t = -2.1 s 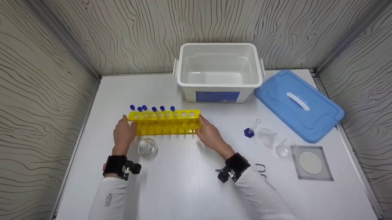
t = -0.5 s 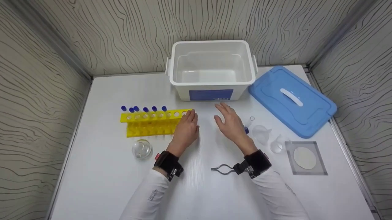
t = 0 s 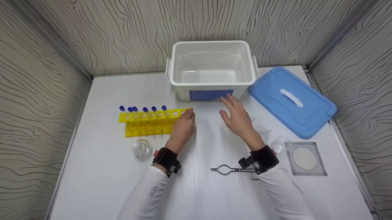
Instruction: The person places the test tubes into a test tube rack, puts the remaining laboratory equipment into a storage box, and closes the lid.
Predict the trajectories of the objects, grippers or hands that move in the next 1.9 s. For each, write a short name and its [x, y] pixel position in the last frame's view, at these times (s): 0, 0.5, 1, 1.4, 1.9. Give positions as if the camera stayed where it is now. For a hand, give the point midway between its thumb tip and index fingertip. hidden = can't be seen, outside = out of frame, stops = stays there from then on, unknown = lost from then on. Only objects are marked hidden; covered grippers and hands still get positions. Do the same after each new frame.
yellow test tube rack with blue-capped tubes: [156, 122] [144, 122] [130, 122] [124, 123] [121, 124]
left hand: [198, 122] [183, 120] [170, 120] [165, 121] [164, 122]
right hand: [226, 109] [229, 105] [238, 99] [249, 89] [258, 83]

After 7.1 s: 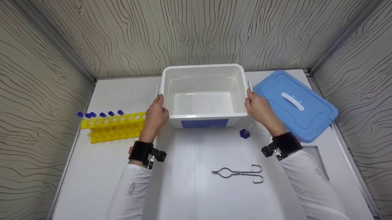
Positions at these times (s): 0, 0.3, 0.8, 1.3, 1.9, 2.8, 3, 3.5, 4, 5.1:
small graduated cylinder with blue base: [247, 130] [247, 130] [247, 130] [247, 130] [247, 130] [247, 130] [247, 130] [248, 130] [252, 125] [244, 90]
left hand: [169, 106] [169, 107] [169, 109] [168, 111] [169, 113] stops
right hand: [252, 99] [252, 100] [252, 101] [253, 102] [254, 105] [260, 123] [255, 126] [254, 127] [262, 123] [254, 89]

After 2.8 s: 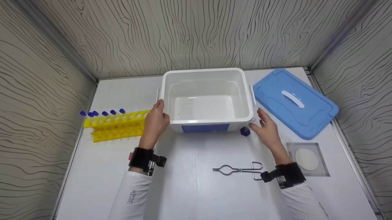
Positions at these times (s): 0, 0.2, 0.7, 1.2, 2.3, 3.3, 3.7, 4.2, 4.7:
small graduated cylinder with blue base: [248, 127] [248, 127] [248, 127] [252, 123] [243, 87] [230, 109] [229, 112] stops
right hand: [260, 121] [255, 123] [254, 124] [262, 121] [253, 86] [233, 107] [235, 112] stops

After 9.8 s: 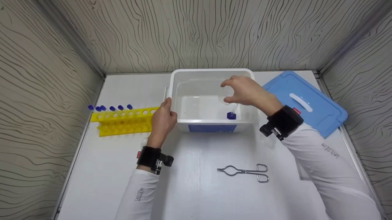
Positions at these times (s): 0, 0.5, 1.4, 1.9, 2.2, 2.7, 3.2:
clear plastic funnel: [225, 94] [222, 112] [225, 116] [224, 117] [225, 117] [224, 117] [229, 115]
right hand: [228, 99] [225, 119] [230, 122] [229, 123] [230, 123] [228, 124] [225, 110]

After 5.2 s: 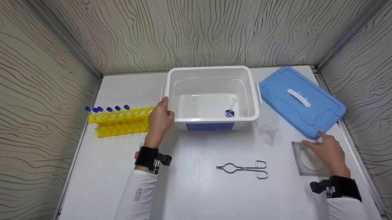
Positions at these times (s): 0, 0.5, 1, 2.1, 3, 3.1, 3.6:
square wire gauze with white center: [312, 158] [312, 158] [311, 156] [313, 153] [314, 111] [313, 105] [293, 84]
right hand: [315, 141] [317, 151] [317, 152] [327, 141] [333, 100] [332, 95] [310, 74]

